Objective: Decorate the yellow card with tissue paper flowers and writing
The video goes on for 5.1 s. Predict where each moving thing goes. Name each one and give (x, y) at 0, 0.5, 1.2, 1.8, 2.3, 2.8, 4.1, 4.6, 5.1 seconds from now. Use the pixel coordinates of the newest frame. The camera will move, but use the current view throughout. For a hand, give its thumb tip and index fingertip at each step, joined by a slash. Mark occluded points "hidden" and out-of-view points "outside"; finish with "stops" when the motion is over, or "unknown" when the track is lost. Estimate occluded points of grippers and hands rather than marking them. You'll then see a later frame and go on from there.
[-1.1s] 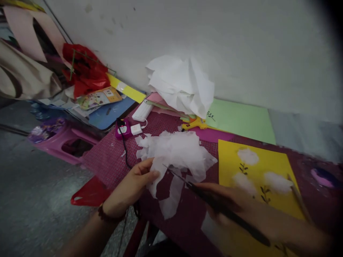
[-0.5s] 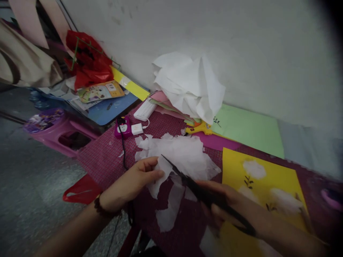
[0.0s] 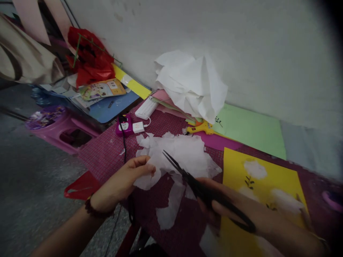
black scissors: (199, 188) (197, 189) (203, 198) (196, 196) (192, 188) (198, 193) (189, 188) (208, 192) (269, 245)
white tissue paper piece: (148, 175) (150, 168) (150, 165) (155, 172) (156, 167) (155, 159) (161, 166) (158, 161) hidden
left hand: (156, 168)/(154, 169) (146, 169)/(154, 165) (149, 165)/(148, 161) (161, 167)/(158, 169) (156, 174)/(156, 172) (152, 162)/(153, 160) (161, 167)/(160, 171) (158, 154)/(152, 164) (189, 208)/(187, 207)
right hand: (211, 207)/(195, 200) (209, 205)/(195, 206) (213, 213)/(192, 204) (204, 216)/(182, 196) (198, 201)/(191, 201) (211, 233)/(188, 199) (196, 200)/(196, 209) (229, 213)/(203, 208) unknown

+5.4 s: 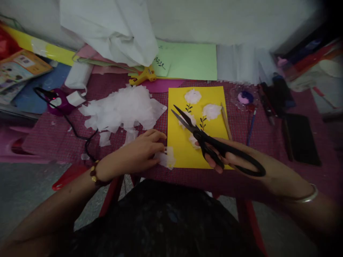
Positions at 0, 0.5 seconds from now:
black scissors: (209, 142) (175, 145)
white tissue paper piece: (167, 157) (113, 126)
left hand: (160, 157)/(168, 158) (96, 133)/(86, 140)
right hand: (220, 155)/(203, 148) (179, 158)/(168, 146)

